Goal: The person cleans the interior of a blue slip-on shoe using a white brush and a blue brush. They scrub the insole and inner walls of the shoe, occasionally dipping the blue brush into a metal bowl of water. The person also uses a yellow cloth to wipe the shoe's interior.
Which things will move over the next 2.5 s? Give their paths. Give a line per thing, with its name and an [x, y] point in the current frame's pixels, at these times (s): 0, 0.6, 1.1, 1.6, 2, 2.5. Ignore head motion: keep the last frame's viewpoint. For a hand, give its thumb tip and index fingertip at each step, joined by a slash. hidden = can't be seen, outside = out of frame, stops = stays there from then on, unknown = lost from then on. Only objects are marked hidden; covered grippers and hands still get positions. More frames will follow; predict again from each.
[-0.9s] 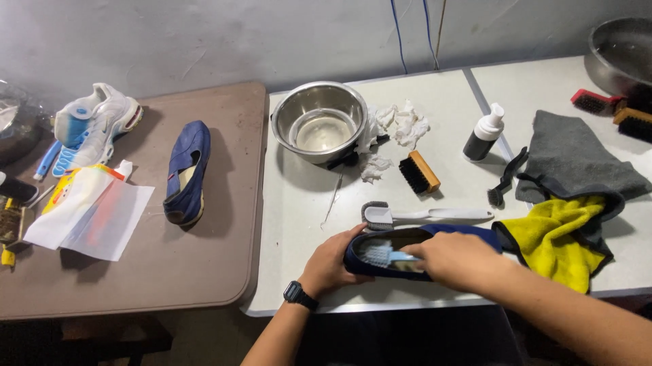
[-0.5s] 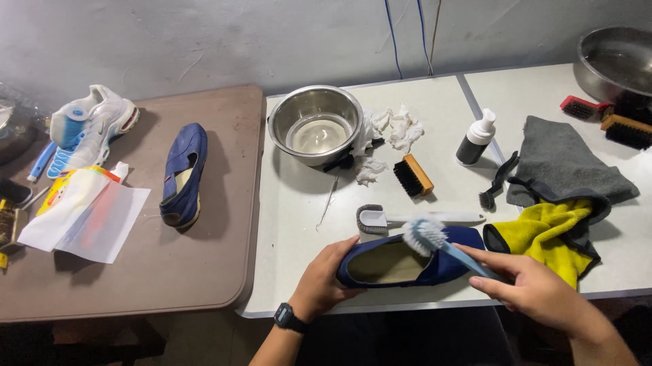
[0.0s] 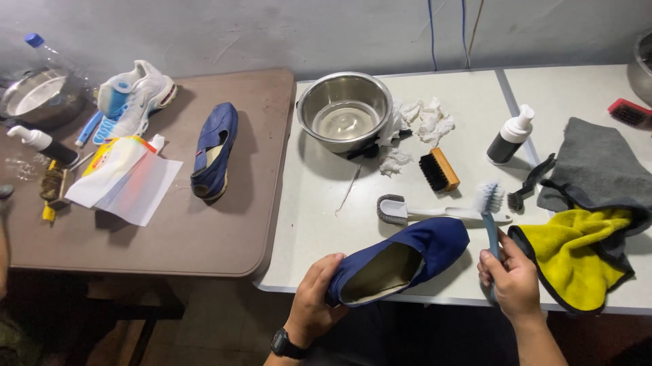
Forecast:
blue slip-on shoe: [399, 262] [376, 272] [309, 252] [348, 277] [372, 280] [386, 271]
blue brush with white bristles: [492, 230] [482, 232] stops
left hand: [355, 295]/[340, 257] [342, 311]/[327, 278] [304, 293]/[265, 272] [354, 333]/[325, 322] [406, 339]/[420, 331] [393, 307]/[396, 289]

